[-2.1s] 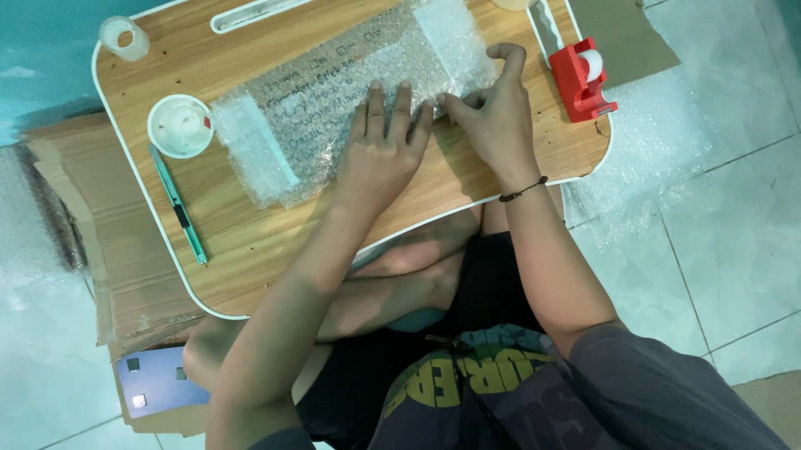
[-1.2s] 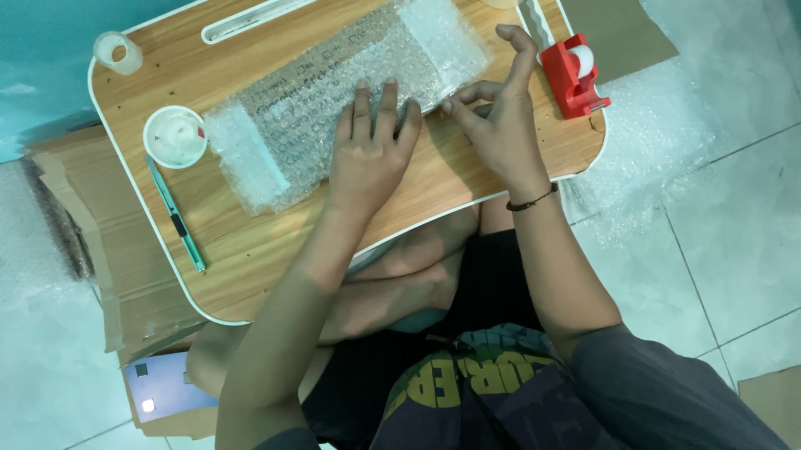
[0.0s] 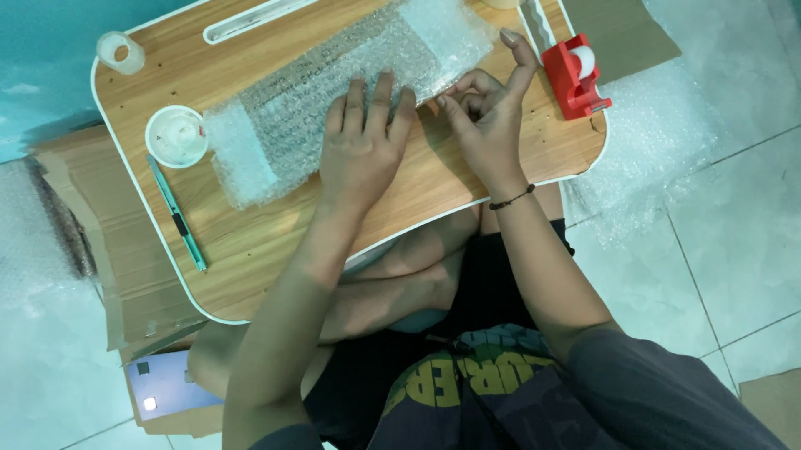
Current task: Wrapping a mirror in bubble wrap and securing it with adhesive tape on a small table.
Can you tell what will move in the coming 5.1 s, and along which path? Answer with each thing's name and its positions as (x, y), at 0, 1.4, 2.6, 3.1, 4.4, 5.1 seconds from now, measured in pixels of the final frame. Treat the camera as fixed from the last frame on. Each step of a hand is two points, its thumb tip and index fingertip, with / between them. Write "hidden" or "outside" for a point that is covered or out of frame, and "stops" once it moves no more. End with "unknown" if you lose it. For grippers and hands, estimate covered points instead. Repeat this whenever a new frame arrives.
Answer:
bubble-wrapped mirror: (348, 100) (364, 97) (354, 144) stops
small piece of clear tape: hidden hidden hidden (364, 266) (324, 280) (331, 236)
left hand: (399, 112)/(403, 86) (399, 96)/(402, 62) (390, 268)/(379, 232) (374, 273)/(378, 275) (328, 294)/(332, 290) (335, 252)/(337, 236)
right hand: (441, 98)/(510, 37) (445, 57)/outside (479, 232)/(411, 211) (418, 278)/(365, 256) (296, 224)/(286, 211) (351, 216)/(331, 203)

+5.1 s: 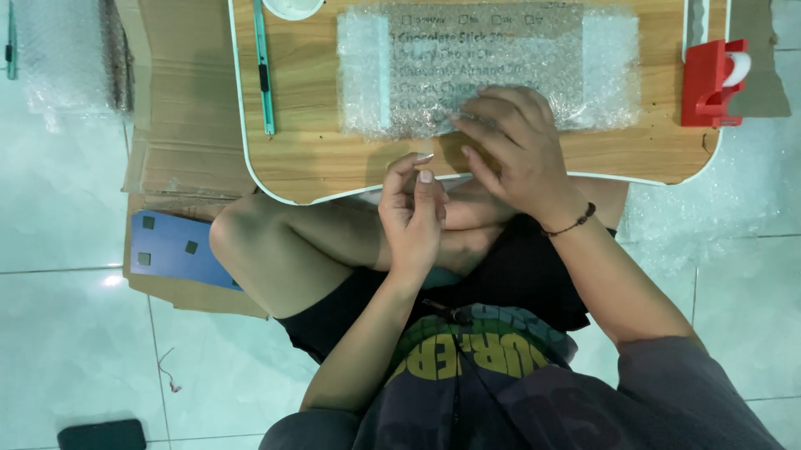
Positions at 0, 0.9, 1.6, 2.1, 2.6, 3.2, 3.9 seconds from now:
bubble-wrapped mirror: (488, 70) (488, 70) (492, 72) (497, 71) (504, 70) (507, 67) (497, 47)
left hand: (422, 172)/(430, 158) (422, 172)/(429, 157) (429, 174)/(430, 160) (431, 175)/(432, 158) (428, 162)/(433, 157) (428, 122)/(428, 124) (414, 61)/(416, 82)
right hand: (460, 141)/(449, 119) (443, 150)/(432, 123) (438, 145)/(424, 123) (448, 137)/(440, 109) (460, 118)/(449, 102) (466, 84)/(452, 61) (457, 41)/(435, 4)

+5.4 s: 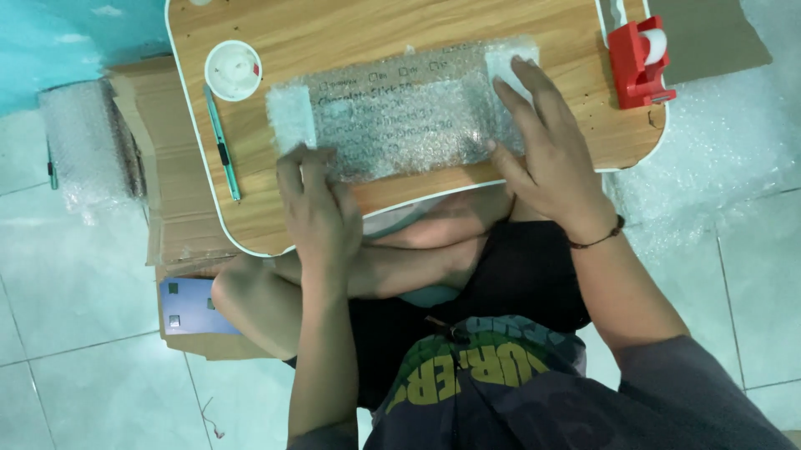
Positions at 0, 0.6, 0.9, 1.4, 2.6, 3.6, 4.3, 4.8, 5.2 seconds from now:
bubble-wrapped mirror: (407, 112) (404, 120) (400, 118) (411, 116) (371, 88) (373, 87) (359, 64) (357, 71) (376, 118)
left hand: (333, 187)/(331, 149) (345, 127)/(298, 85) (298, 143)/(262, 99) (308, 175)/(272, 147) (381, 167)/(331, 129) (375, 169)/(363, 132) (381, 166)/(354, 132) (375, 171)/(351, 140) (415, 207)/(381, 154)
right hand: (487, 143)/(496, 81) (463, 108)/(485, 46) (488, 92)/(507, 42) (473, 170)/(469, 175) (427, 84)/(412, 40) (431, 148)/(431, 134) unknown

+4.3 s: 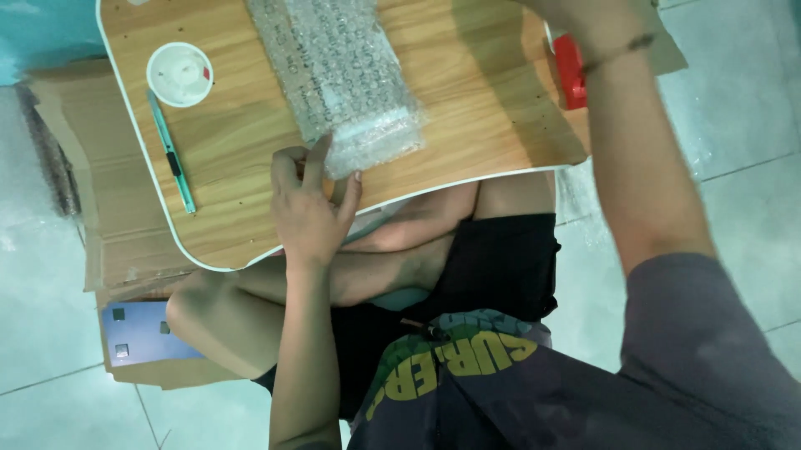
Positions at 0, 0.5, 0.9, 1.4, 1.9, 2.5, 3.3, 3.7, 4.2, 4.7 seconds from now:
bubble-wrapped mirror: (332, 65) (330, 73) (355, 116) stops
roll of clear packing tape: hidden hidden (424, 182) (418, 231) (415, 300) (430, 286) (451, 282) (459, 288) (454, 282) (457, 295)
left hand: (358, 171)/(329, 136) (353, 176)/(328, 145) (401, 215)/(364, 162) (392, 230)/(390, 227) (397, 291)/(394, 291) (414, 282)/(409, 282) (431, 271)/(431, 279) (450, 263)/(445, 267) (454, 231)/(444, 233) (444, 192)/(433, 192)

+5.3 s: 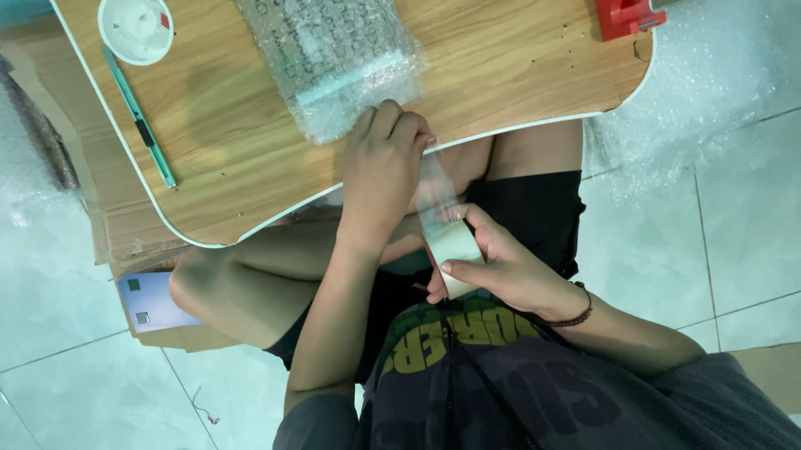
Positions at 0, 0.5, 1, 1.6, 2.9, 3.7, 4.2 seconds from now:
roll of clear packing tape: (456, 257) (451, 256) (449, 254) (442, 251) (434, 227) (435, 234) (438, 247)
teal utility knife: (140, 121) (140, 121) (140, 121) (140, 121) (240, 167) (396, 116) (400, 118)
left hand: (434, 133)/(419, 138) (445, 130)/(408, 104) (417, 132)/(384, 112) (385, 153)/(379, 140) (235, 193)/(226, 176) (434, 139)/(381, 112) (424, 135)/(385, 118)
right hand: (443, 268)/(435, 219) (438, 260)/(430, 217) (437, 260)/(428, 217) (425, 249)/(422, 213) (422, 210)/(418, 199) (429, 222)/(424, 208) (435, 224)/(422, 227)

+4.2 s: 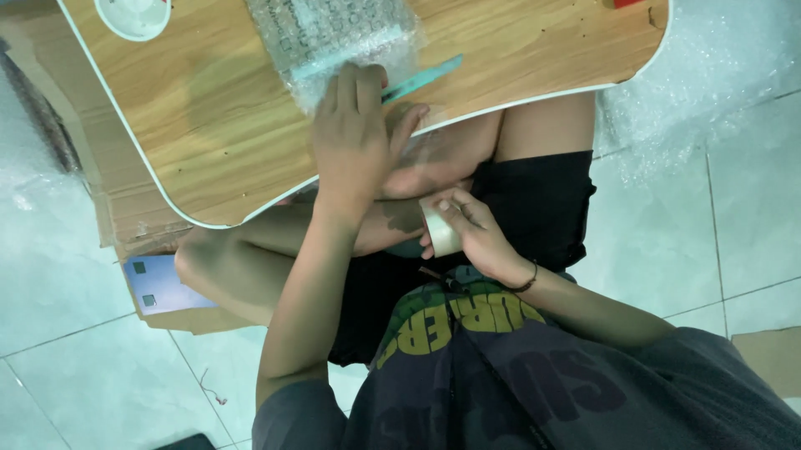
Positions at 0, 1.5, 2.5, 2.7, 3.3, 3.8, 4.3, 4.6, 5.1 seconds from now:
roll of clear packing tape: (442, 226) (449, 238) stops
teal utility knife: (400, 89) (442, 210) (442, 209) (446, 207) (450, 212) (451, 216) (435, 211) (458, 210) (444, 209)
left hand: (426, 107)/(385, 89) (413, 230)/(426, 199) (420, 232)/(425, 201) (420, 230)/(424, 210) (421, 233)/(425, 224) (428, 230)/(427, 216) (419, 218)/(410, 232) (441, 231)/(440, 223) (429, 230)/(427, 235)
right hand: (439, 203)/(426, 207) (453, 204)/(432, 219) (452, 202)/(433, 220) (452, 203)/(433, 220) (451, 205)/(438, 225) (455, 201)/(434, 212) (453, 201)/(431, 212) (454, 205)/(433, 210) (456, 204)/(436, 217)

